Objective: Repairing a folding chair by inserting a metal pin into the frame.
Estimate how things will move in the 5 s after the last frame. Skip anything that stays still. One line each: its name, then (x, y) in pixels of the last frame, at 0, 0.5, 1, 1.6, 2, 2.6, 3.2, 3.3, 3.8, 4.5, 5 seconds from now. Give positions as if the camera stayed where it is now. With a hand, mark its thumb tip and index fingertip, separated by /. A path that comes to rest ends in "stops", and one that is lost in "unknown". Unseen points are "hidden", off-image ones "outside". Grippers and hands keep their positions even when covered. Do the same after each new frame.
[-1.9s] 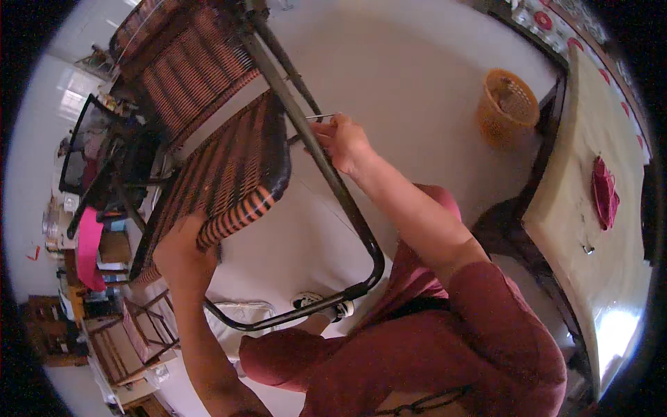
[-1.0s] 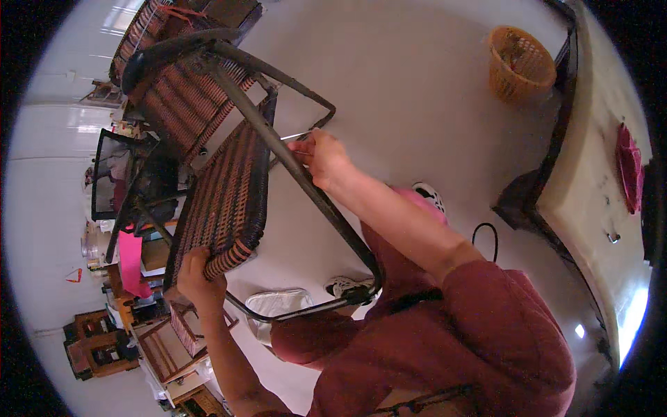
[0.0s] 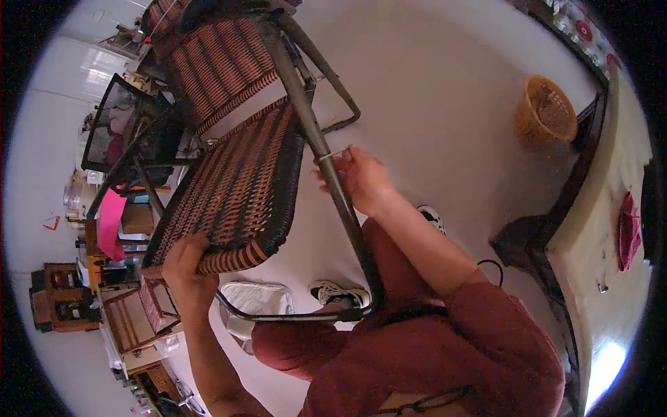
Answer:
brown woven folding chair: (250, 144) (252, 154) (249, 161) (255, 157) (260, 157) (249, 166) (238, 180) (238, 181) (238, 178) (247, 164) (256, 162)
thin metal pin: (333, 154) hidden hidden (347, 165) (341, 146) (339, 146) (336, 144) (336, 145) (338, 139) (331, 136) hidden
left hand: (208, 262)/(204, 240) (252, 265)/(227, 265) (254, 274)/(235, 277) (253, 270)/(236, 274) (250, 269)/(235, 276) (261, 273)/(235, 276) (259, 273)/(240, 272) (257, 272)/(241, 270) (268, 273)/(237, 272) (254, 267)/(233, 269) (255, 268)/(233, 267)
right hand: (345, 149)/(340, 162) (344, 169)/(333, 181) (344, 175)/(335, 189) (365, 151)/(356, 162) (363, 135)/(352, 146) (353, 139)/(342, 146) (347, 140)/(338, 148) (346, 140)/(336, 149) (346, 136)/(340, 143) (334, 132)/(334, 142) (326, 136)/(330, 146)

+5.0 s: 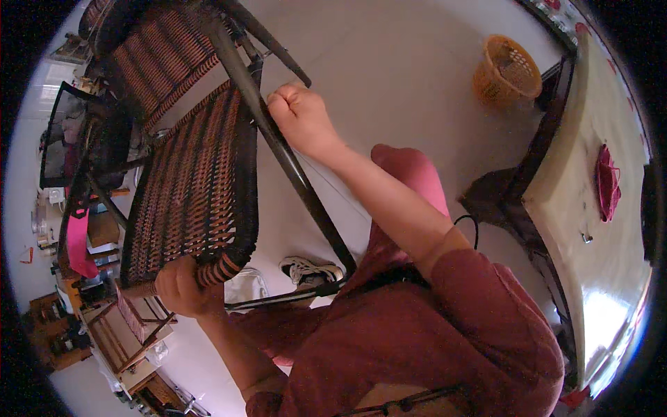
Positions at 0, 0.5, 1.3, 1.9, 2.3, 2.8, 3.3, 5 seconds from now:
brown woven folding chair: (200, 138) (200, 139) (197, 142) (197, 132) (196, 133) (190, 140) (174, 127) (174, 159)
left hand: (214, 253)/(190, 256) (230, 257)/(211, 262) (233, 261)/(214, 263) (195, 236)/(178, 239) (206, 247)/(192, 248) (230, 250)/(202, 255) (154, 248)/(133, 247) (101, 221)/(84, 213)
right hand: (273, 100)/(279, 110) (277, 107)/(285, 116) (318, 92)/(322, 97) (251, 114)/(250, 125) (256, 124)/(254, 126) (269, 126)/(267, 131) (229, 134)/(223, 144) (232, 190)/(230, 192)

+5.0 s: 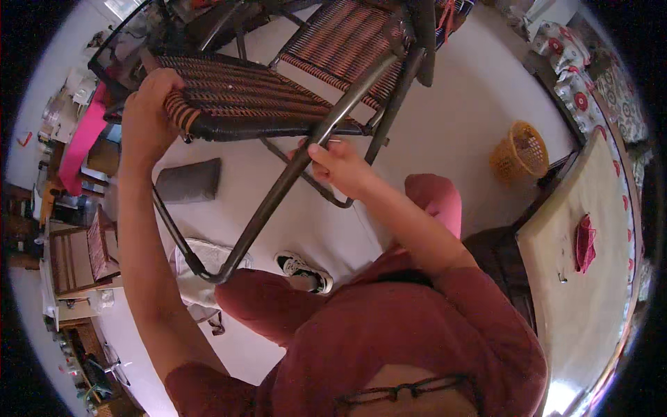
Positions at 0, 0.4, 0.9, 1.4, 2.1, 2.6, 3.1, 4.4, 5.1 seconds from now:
brown woven folding chair: (287, 96) (279, 122) (290, 158) (317, 144) (312, 147) (313, 148) (311, 146) (318, 145) (312, 144)
thin metal pin: (335, 141) (346, 156) hidden hidden (374, 161) (368, 158) (360, 158) (354, 165) (364, 158)
left hand: (180, 104)/(176, 82) (177, 129)/(172, 105) (232, 128)/(218, 105) (286, 124)/(277, 84) (301, 254)/(291, 240) (302, 255)/(293, 240) (303, 254)/(294, 239) (330, 189)/(323, 187) (334, 199)/(325, 191)
right hand: (309, 149)/(303, 151) (325, 163)/(315, 163) (318, 193)/(311, 195) (337, 168)/(331, 174) (369, 154)/(361, 161) (373, 153)/(370, 153) (365, 156)/(362, 157) (353, 157)/(345, 161) (356, 156)/(354, 159)

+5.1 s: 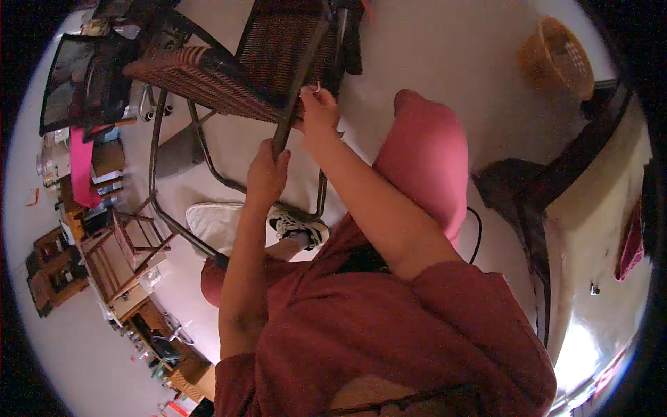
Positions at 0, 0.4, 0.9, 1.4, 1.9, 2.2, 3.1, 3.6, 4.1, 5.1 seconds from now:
brown woven folding chair: (240, 96) (243, 102) (248, 105) (235, 104) (253, 108) (254, 105) (267, 73) (247, 121) (233, 121) (204, 107)
thin metal pin: (317, 88) (328, 88) hidden hidden hidden hidden hidden hidden (287, 98) (252, 108)
left hand: (285, 151)/(275, 143) (292, 151)/(280, 145) (293, 155)/(280, 150) (275, 169)/(262, 159) (270, 193)/(259, 175) (275, 189)/(265, 172) (261, 103)/(267, 89) (233, 90)/(235, 75) (216, 78)/(214, 79) (173, 100)/(170, 84)
right hand: (303, 88)/(303, 92) (311, 91)/(317, 91) (311, 94)/(318, 93) (299, 105)/(307, 108) (301, 114)/(307, 123) (312, 106)/(304, 119) (315, 95)/(299, 99) (291, 95)/(280, 88) (283, 92)/(281, 88) (235, 96)/(230, 86)

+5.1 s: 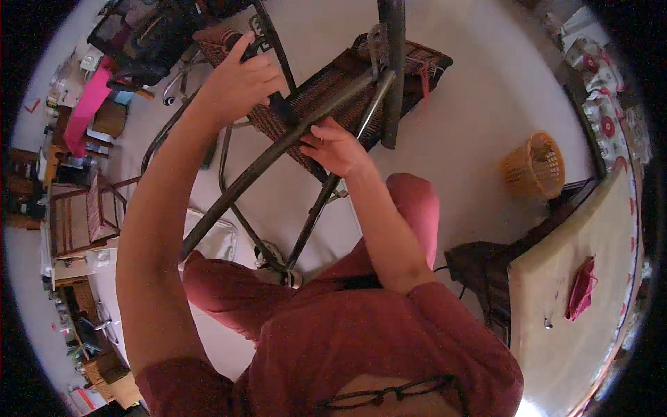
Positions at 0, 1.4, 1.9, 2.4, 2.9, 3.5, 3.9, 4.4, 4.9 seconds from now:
brown woven folding chair: (287, 120) (296, 122) (290, 128) (295, 133) (293, 132) (311, 120) (309, 117) (309, 116) (304, 131)
left hand: (264, 98)/(276, 85) (291, 108)/(294, 90) (293, 110)/(300, 89) (302, 111)/(306, 92) (304, 101)/(306, 91) (297, 111)/(302, 92) (293, 117)/(300, 95) (291, 118)/(297, 95) (296, 114)/(296, 103)
right hand: (314, 125)/(311, 115) (322, 137)/(316, 124) (325, 131)/(321, 125) (326, 131)/(322, 125) (325, 133)/(323, 128) (318, 134)/(319, 128) (310, 135)/(310, 133) (320, 131)/(311, 131) (321, 132)/(312, 128)

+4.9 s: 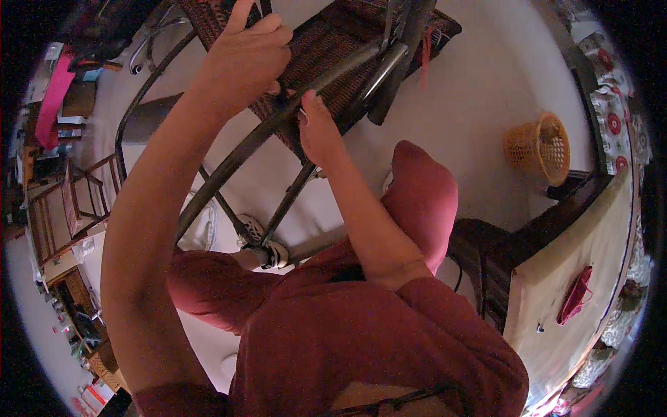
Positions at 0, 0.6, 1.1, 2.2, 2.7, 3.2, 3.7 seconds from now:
brown woven folding chair: (281, 99) (276, 102) (272, 102) (265, 105) (277, 114) (249, 99) (225, 104)
left hand: (270, 80)/(269, 65) (265, 79)/(264, 63) (262, 78)/(263, 57) (259, 77)/(265, 59) (267, 101)/(281, 77) (253, 166)/(241, 156) (259, 152)/(254, 145)
right hand: (304, 98)/(293, 93) (309, 86)/(288, 90) (299, 97)/(289, 105) (296, 96)/(290, 104) (299, 98)/(290, 102) (318, 96)/(317, 106) (399, 86)/(398, 85)

